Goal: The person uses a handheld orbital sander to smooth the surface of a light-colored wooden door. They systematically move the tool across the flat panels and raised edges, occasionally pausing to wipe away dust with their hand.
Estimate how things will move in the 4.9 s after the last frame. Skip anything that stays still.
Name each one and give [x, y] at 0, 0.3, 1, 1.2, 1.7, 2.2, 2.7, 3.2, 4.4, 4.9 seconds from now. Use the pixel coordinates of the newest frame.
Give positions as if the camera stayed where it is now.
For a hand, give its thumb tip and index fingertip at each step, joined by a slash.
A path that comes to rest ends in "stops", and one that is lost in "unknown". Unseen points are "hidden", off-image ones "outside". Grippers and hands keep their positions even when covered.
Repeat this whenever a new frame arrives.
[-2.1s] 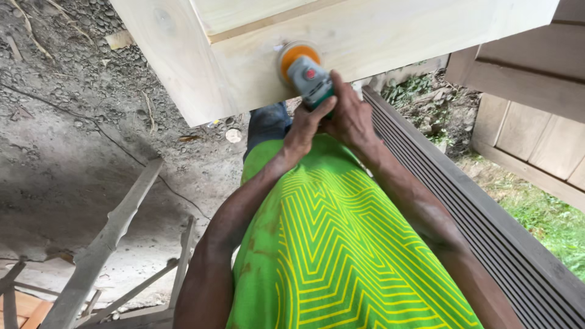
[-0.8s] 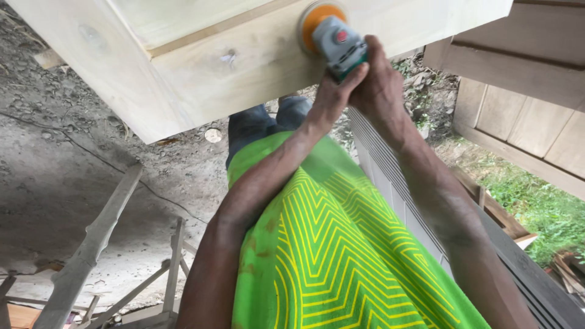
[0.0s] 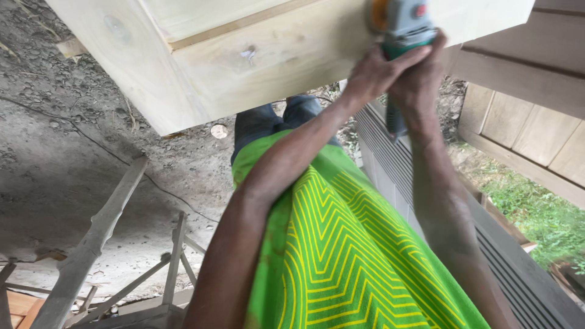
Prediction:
grey and teal power sander with orange disc: [408, 32] [300, 72] [294, 72] [344, 60] [428, 31] [431, 41] [275, 98] [305, 90] [263, 108] [256, 113]
left hand: [423, 55]/[407, 40] [312, 90]/[312, 80] [310, 91]/[312, 81] [359, 77]/[359, 71] [444, 51]/[431, 45] [441, 63]/[432, 66] [286, 115]/[286, 104] [313, 107]/[307, 96] [275, 124]/[280, 118] [268, 128]/[274, 120]
right hand: [386, 53]/[431, 33] [296, 100]/[327, 60] [297, 97]/[320, 62] [334, 79]/[370, 50] [408, 50]/[450, 30] [406, 62]/[448, 47] [281, 132]/[302, 84] [292, 113]/[322, 78] [268, 132]/[278, 93] [268, 136]/[278, 97]

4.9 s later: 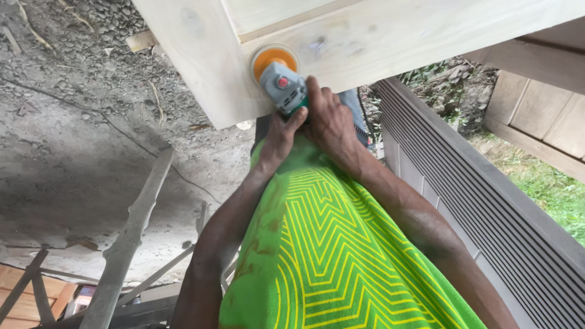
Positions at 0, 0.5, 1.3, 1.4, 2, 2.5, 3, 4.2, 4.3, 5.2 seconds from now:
grey and teal power sander with orange disc: [289, 96] [388, 54] [506, 33] [483, 36] [274, 113] [294, 108] [295, 111] [460, 35] [430, 38] [411, 37]
left hand: [303, 112]/[306, 104] [357, 90]/[347, 75] [390, 90]/[390, 49] [396, 98]/[392, 63] [293, 130]/[291, 114] [311, 128]/[315, 122] [310, 131]/[314, 122] [294, 52]/[267, 7] [281, 56]/[247, 13] [337, 69]/[326, 30]
right hand: [301, 122]/[314, 78] [385, 79]/[415, 43] [480, 57]/[532, 28] [458, 61]/[504, 36] [298, 133]/[300, 92] [312, 130]/[321, 96] [315, 136]/[324, 99] [437, 52]/[483, 29] [409, 68]/[451, 41] [401, 70]/[439, 37]

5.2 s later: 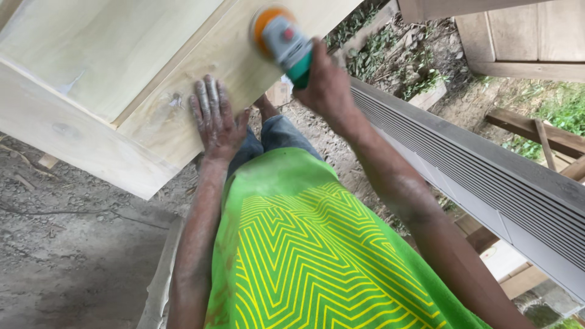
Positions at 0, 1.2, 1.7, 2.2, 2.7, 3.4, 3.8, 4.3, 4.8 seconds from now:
grey and teal power sander with orange disc: [292, 53] [222, 172] [231, 161] [332, 75] [251, 150] [384, 102] [328, 86] [250, 162] [245, 154]
left hand: [248, 109]/[217, 83] [240, 185]/[240, 163] [250, 173]/[253, 151] [346, 96]/[341, 83] [272, 163]/[271, 136] [398, 120]/[381, 112] [350, 108]/[342, 90] [268, 172]/[272, 153] [265, 167]/[267, 144]
right hand: [303, 84]/[317, 41] [250, 187]/[241, 153] [255, 174]/[248, 143] [326, 98]/[350, 72] [278, 161]/[275, 125] [375, 131]/[404, 108] [330, 130]/[350, 75] [276, 181]/[266, 139] [267, 170]/[261, 130]

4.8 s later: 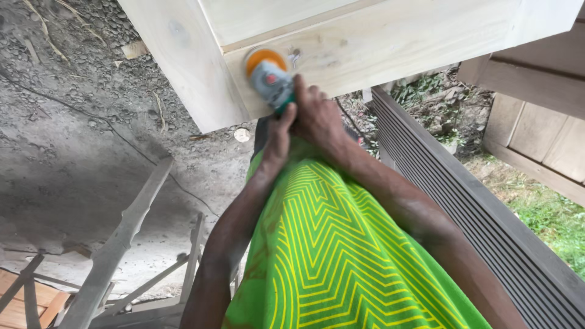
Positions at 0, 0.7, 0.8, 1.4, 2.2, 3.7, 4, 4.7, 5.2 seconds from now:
grey and teal power sander with orange disc: [277, 91] [304, 84] [295, 90] [435, 38] [499, 55] [469, 66] [479, 77] [318, 110] [464, 86]
left hand: [292, 108]/[297, 96] [318, 102]/[317, 91] [311, 103]/[312, 94] [448, 59]/[431, 59] [335, 69]/[323, 30] [365, 73]/[360, 31] [353, 76]/[350, 39] [255, 95]/[242, 78] [412, 118]/[404, 92]
right hand: [287, 117]/[301, 78] [308, 112]/[331, 76] [305, 115]/[325, 74] [421, 58]/[458, 41] [484, 61]/[516, 44] [452, 72]/[489, 56] [470, 70]/[514, 52] [337, 127]/[340, 97] [443, 109]/[482, 86]

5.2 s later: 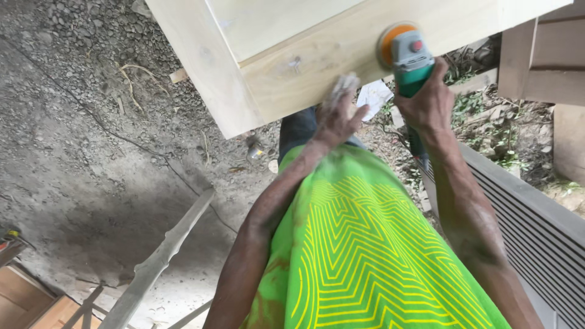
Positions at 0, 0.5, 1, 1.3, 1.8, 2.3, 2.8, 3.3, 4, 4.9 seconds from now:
grey and teal power sander with orange disc: [413, 64] [340, 72] [367, 66] [408, 47] [309, 94] [417, 49] [345, 78] [417, 40] [339, 86] [322, 104]
left hand: [365, 105]/[354, 79] [350, 91]/[348, 89] [378, 87]/[373, 88] [410, 74]/[401, 80] [327, 109]/[329, 110] [422, 71]/[415, 79] [359, 96]/[357, 97] [420, 65]/[414, 74] [358, 111]/[352, 99] [333, 121]/[337, 124]
right hand: [398, 92]/[431, 60] [339, 95]/[362, 55] [364, 89]/[390, 54] [390, 70]/[424, 42] [326, 111]/[335, 72] [407, 65]/[436, 40] [356, 96]/[372, 63] [405, 59]/[439, 31] [358, 106]/[370, 68] [330, 123]/[344, 85]

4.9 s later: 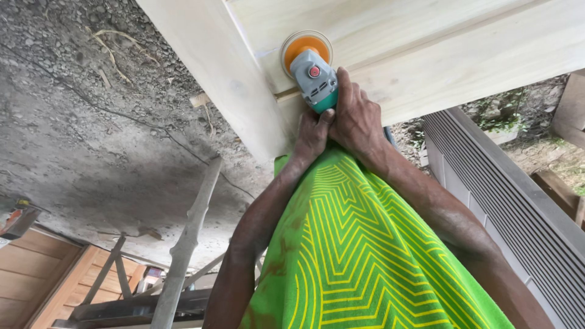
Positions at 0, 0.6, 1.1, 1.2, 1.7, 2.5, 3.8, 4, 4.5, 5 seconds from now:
grey and teal power sander with orange disc: [319, 89] [293, 92] [282, 72] [278, 66] [267, 34] [257, 9] [309, 81] [343, 62] [284, 77] [284, 49]
left hand: [332, 111]/[335, 109] [308, 114]/[307, 100] [294, 96]/[300, 91] [290, 90]/[298, 86] [278, 59]/[286, 55] [266, 38]/[279, 38] [319, 106]/[317, 96] [346, 95]/[342, 85] [303, 99]/[306, 92] [299, 73]/[305, 69]
right hand: [329, 114]/[347, 68] [302, 115]/[314, 70] [287, 97]/[304, 49] [286, 92]/[301, 43] [276, 64]/[291, 6] [267, 44]/outside [305, 106]/[333, 64] [326, 90]/[365, 49] [294, 102]/[309, 52] [290, 77]/[309, 23]

